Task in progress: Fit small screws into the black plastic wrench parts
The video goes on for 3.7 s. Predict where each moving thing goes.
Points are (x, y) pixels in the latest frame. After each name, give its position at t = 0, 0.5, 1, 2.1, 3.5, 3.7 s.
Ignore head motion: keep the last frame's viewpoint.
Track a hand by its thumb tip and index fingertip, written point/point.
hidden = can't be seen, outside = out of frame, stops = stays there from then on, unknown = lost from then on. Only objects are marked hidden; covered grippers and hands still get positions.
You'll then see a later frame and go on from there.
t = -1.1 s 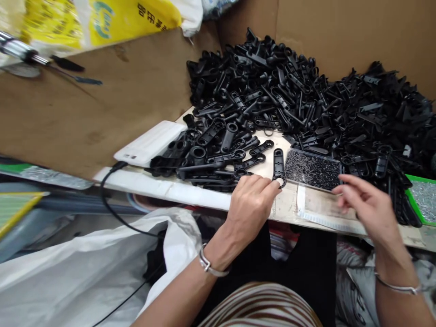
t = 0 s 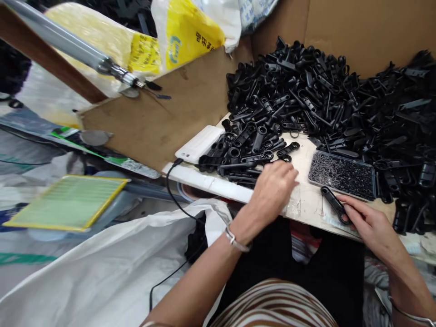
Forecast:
black plastic wrench part: (289, 149) (287, 144) (296, 181) (303, 181) stops
left hand: (299, 182)/(297, 179) (280, 155)/(287, 153) (284, 176)/(298, 175) (275, 152)/(285, 149) (299, 130)/(298, 135) (297, 130)/(298, 133)

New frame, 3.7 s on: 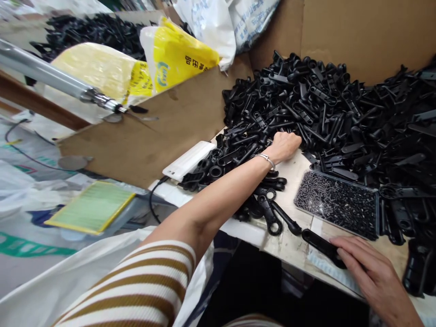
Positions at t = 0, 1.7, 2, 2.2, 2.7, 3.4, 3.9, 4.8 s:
black plastic wrench part: (324, 248) hidden hidden hidden hidden (320, 258) (319, 258) (320, 255)
left hand: (292, 144)/(295, 147) (293, 236)/(292, 238) (296, 236)/(298, 232) unknown

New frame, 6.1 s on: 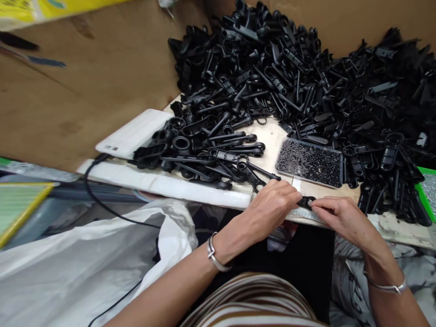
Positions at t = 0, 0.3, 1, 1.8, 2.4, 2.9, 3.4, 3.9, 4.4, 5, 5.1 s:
small metal screw: (310, 203) (326, 200) (333, 201) (320, 187) (317, 187) (319, 197) (317, 201) (318, 201) (315, 188) (320, 176) (322, 175)
left hand: (297, 204)/(295, 208) (296, 176)/(293, 183) unknown
right hand: (315, 207)/(308, 213) (330, 202)/(323, 203) (334, 204)/(332, 197) (322, 193)/(324, 189) (320, 198)/(321, 194) (319, 201)/(320, 200) (320, 204)/(318, 202) (320, 205)/(317, 204) (319, 191)/(315, 190) (323, 177)/(320, 177) (325, 177)/(323, 175)

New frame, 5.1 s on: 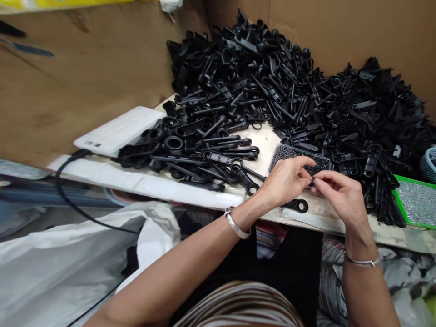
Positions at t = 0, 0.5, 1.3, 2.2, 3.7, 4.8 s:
small metal screw: (312, 180) (318, 191) (320, 191) (318, 202) (313, 209) (301, 207)
left hand: (307, 181)/(315, 167) (312, 196)/(315, 180) (314, 204)/(315, 187) (321, 208)/(315, 190) (279, 206)/(287, 204) (282, 213)/(290, 211)
right hand: (315, 182)/(313, 180) (329, 192)/(328, 187) (329, 201)/(329, 196) (320, 205)/(320, 200) (317, 211)/(314, 214) (304, 211)/(301, 222)

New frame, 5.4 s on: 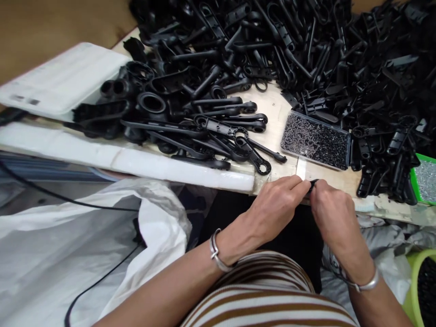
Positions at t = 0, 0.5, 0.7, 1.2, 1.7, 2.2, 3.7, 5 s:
black plastic wrench part: (309, 186) (317, 186) (324, 189) (323, 189) (319, 189) (315, 191) (364, 194) hidden
left hand: (297, 191)/(304, 194) (307, 192)/(314, 190) (315, 200)/(321, 199) (316, 202)/(322, 201) (308, 205)/(327, 201) (303, 207)/(323, 202) (301, 201)/(310, 196) (287, 182)/(297, 182)
right hand: (321, 191)/(313, 197) (329, 193)/(333, 175) (327, 193)/(331, 177) (331, 191)/(328, 175) (330, 192)/(329, 180) (332, 191)/(323, 184) (368, 188)/(372, 171) (408, 211)/(404, 198)

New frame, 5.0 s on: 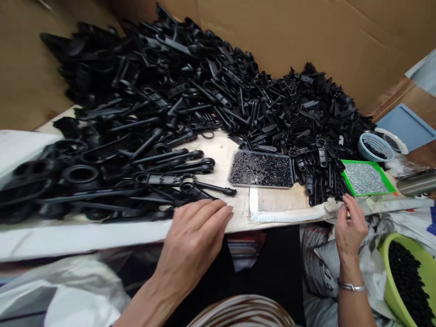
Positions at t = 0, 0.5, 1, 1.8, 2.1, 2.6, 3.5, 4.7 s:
black plastic wrench part: (215, 188) (215, 188) (215, 188) (215, 188) (215, 188) (215, 188) (215, 188) (255, 203)
left hand: (228, 214)/(237, 212) (295, 154)/(299, 154) (289, 150)/(305, 149) (323, 176)/(328, 159) (322, 170)/(325, 154) (322, 162)/(323, 154) (183, 214)/(193, 208) (207, 224)/(216, 224)
right hand: (344, 207)/(340, 196) (349, 214)/(345, 204) (337, 204)/(348, 190) (324, 191)/(325, 176) (324, 183)/(323, 170) (331, 187)/(331, 171) (315, 202)/(317, 183) (272, 207)/(267, 204)

